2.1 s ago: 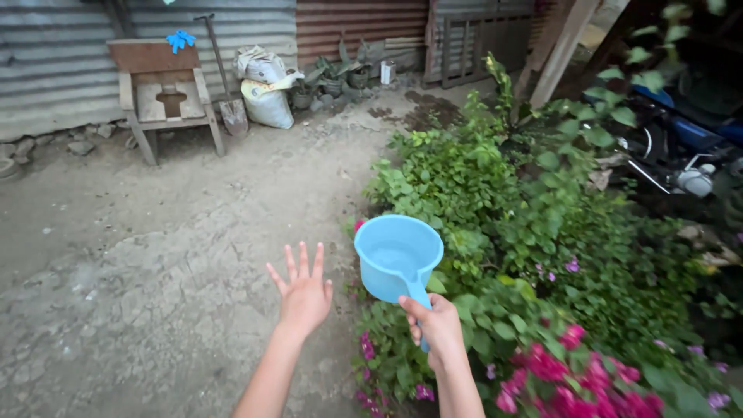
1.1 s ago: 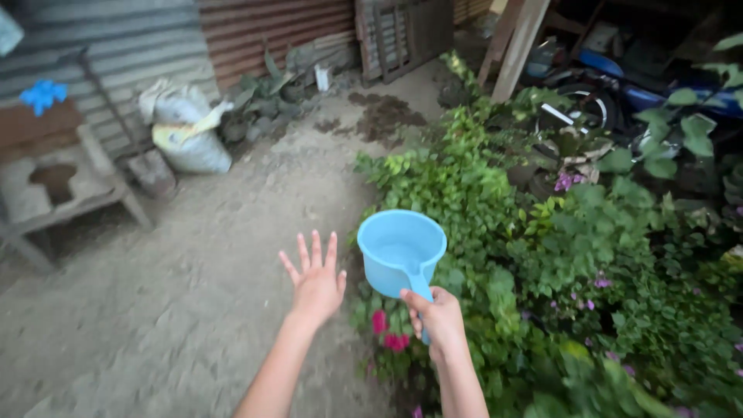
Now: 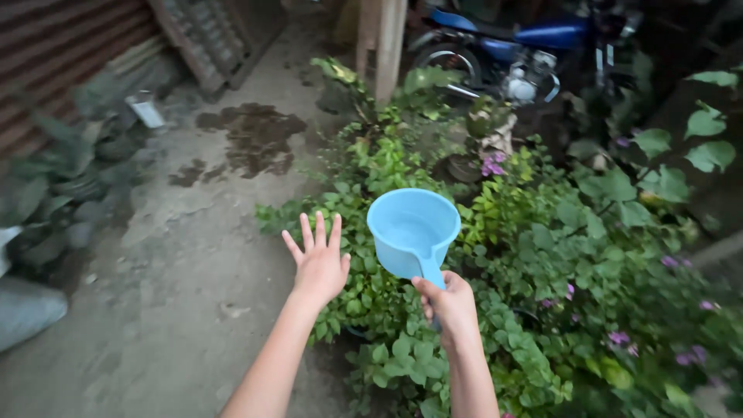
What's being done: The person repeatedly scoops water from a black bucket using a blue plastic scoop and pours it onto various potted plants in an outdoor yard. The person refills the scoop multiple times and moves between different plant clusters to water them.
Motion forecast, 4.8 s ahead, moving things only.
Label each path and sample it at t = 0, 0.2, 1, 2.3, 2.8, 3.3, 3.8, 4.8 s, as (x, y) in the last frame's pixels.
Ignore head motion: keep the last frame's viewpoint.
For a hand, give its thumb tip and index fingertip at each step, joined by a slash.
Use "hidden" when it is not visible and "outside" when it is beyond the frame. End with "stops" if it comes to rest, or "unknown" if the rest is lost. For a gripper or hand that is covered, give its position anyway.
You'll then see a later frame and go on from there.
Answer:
blue plastic water scoop: (413, 235) (419, 218) (444, 173) (458, 155) (425, 145) (391, 131) (378, 130) (453, 194)
left hand: (348, 255)/(337, 216) (355, 233)/(346, 196) (371, 181)/(369, 152) (410, 165)/(418, 148) (381, 158)/(388, 143) (357, 154)/(363, 138) (354, 156)/(359, 140) (416, 203)/(430, 183)
right hand: (415, 279)/(429, 286) (418, 258)/(431, 266) (434, 210)/(442, 214) (430, 187)/(439, 193) (403, 178)/(412, 183) (371, 165)/(379, 169) (360, 162)/(368, 166) (417, 231)/(428, 239)

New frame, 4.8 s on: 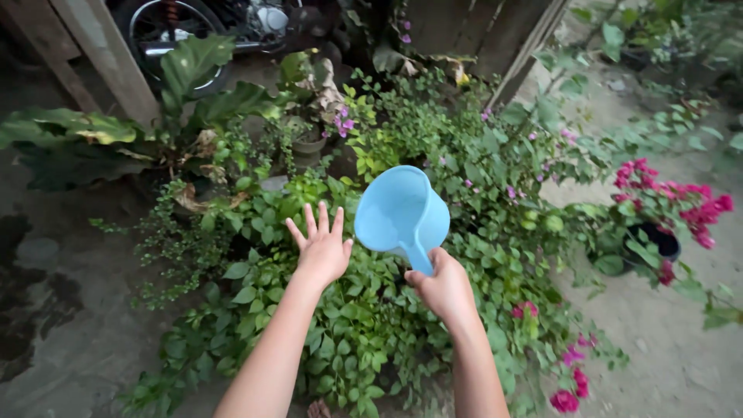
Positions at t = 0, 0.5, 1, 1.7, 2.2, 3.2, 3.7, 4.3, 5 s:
blue plastic water scoop: (402, 214) (456, 247) (469, 244) (377, 194) (351, 173) (302, 149) (270, 124) (249, 111) (254, 102)
left hand: (350, 243)/(339, 211) (396, 263)/(389, 229) (395, 263)/(387, 229) (322, 219)/(315, 190) (295, 201)/(291, 171) (258, 181)/(250, 155) (239, 166)/(233, 143) (236, 159)/(229, 138) (244, 159)/(239, 137)
right hand: (408, 278)/(418, 274) (459, 313)/(467, 310) (469, 310)/(480, 308) (375, 251)/(385, 250) (346, 227)/(357, 228) (304, 198)/(316, 194) (267, 167)/(284, 161) (247, 150)/(263, 145) (248, 144)/(264, 139)

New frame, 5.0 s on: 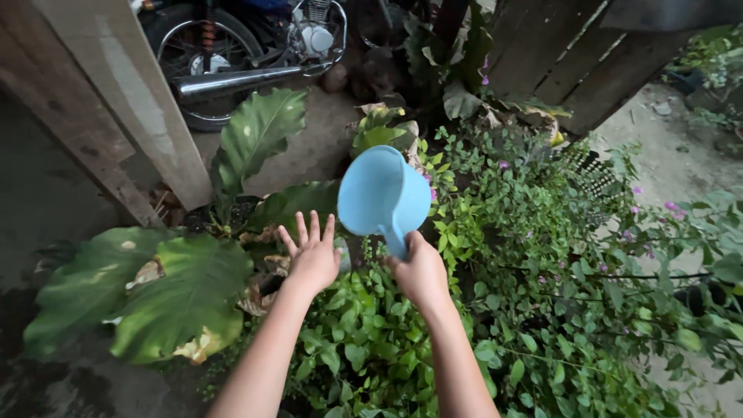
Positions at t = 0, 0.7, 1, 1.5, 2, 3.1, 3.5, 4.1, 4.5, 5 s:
blue plastic water scoop: (384, 195) (484, 217) (530, 234) (590, 260) (634, 284) (659, 306) (577, 267) (474, 240) (423, 232) (390, 245)
left hand: (339, 253)/(330, 219) (404, 260)/(399, 225) (438, 270)/(433, 235) (478, 285)/(476, 249) (510, 300)/(509, 263) (534, 314)/(532, 278) (466, 292)/(461, 254) (379, 280)/(370, 241) (340, 264)/(337, 224) (326, 253)/(327, 212)
right hand: (378, 265)/(394, 250) (476, 286)/(490, 276) (517, 305)/(531, 295) (574, 331)/(588, 325) (617, 358)/(631, 351) (647, 386)/(659, 376) (577, 349)/(586, 334) (483, 321)/(490, 309) (418, 311)/(428, 305) (380, 321)/(392, 316)

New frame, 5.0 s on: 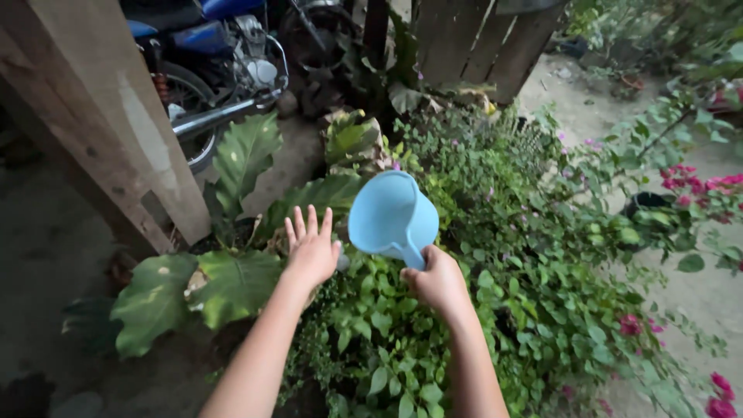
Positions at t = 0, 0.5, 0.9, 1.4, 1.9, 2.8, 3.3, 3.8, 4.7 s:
blue plastic water scoop: (392, 217) (362, 179) (314, 164) (283, 141) (260, 134) (231, 141) (290, 143) (349, 169) (410, 192)
left hand: (337, 245)/(328, 211) (307, 220)/(297, 189) (278, 200)/(270, 172) (258, 188)/(251, 162) (244, 189)/(238, 162) (233, 191)/(217, 164) (280, 195)/(269, 164) (326, 212)/(322, 179) (368, 230)/(372, 196)
right hand: (402, 277)/(409, 273) (367, 236)/(378, 229) (318, 214)/(331, 205) (285, 189)/(297, 182) (261, 184)/(273, 176) (241, 189)/(251, 178) (292, 197)/(302, 188) (339, 225)/(354, 217) (393, 245)/(409, 239)

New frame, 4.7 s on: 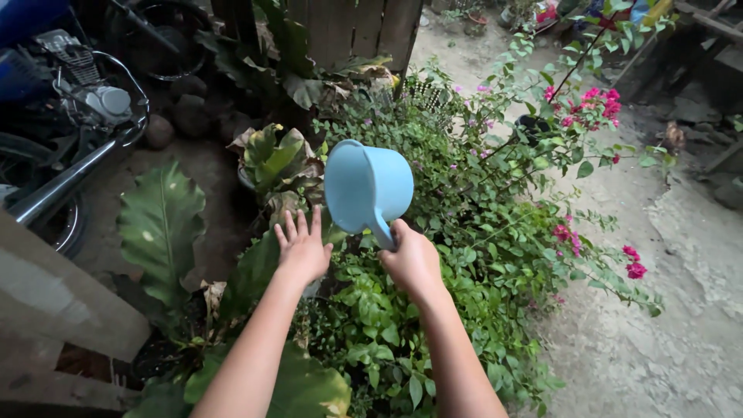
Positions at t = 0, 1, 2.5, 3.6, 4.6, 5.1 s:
blue plastic water scoop: (368, 189) (406, 180) (545, 223) (628, 207) (634, 183) (632, 161)
left hand: (330, 247)/(316, 207) (361, 241)/(346, 205) (467, 256)/(457, 218) unknown
right hand: (379, 256)/(390, 240) (419, 246)/(426, 230) (552, 292)/(559, 280) (630, 269)/(639, 260) (639, 238)/(648, 230) (634, 214)/(641, 205)

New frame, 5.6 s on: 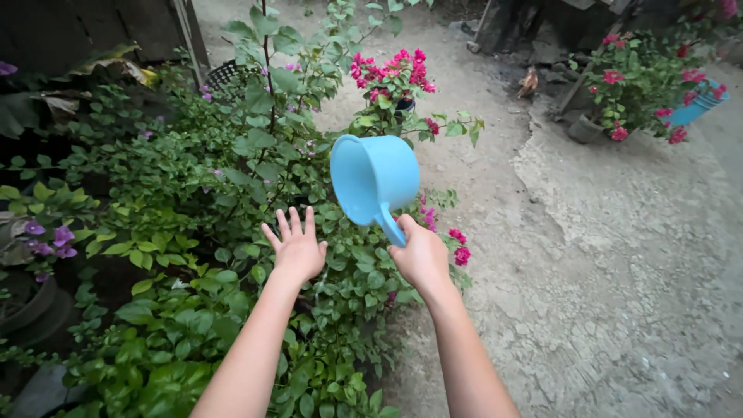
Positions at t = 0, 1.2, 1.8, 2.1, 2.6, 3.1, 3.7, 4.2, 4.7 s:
blue plastic water scoop: (374, 180) (365, 157) (415, 129) (456, 136) (488, 161) (497, 157) (505, 132) (493, 111) (458, 83)
left hand: (325, 245)/(308, 211) (320, 243)/(300, 213) (356, 223)/(336, 195) (395, 212)/(379, 184) (431, 201)/(418, 172) (443, 183)/(435, 155) (455, 164)/(446, 141) (452, 145)/(441, 125) (427, 119)/(415, 102)
right hand: (389, 250)/(397, 235) (393, 229)/(395, 215) (440, 201)/(441, 190) (466, 198)/(472, 190) (492, 208)/(497, 205) (498, 199)/(503, 199) (513, 164)/(515, 166) (503, 138)/(505, 141) (469, 105)/(471, 107)

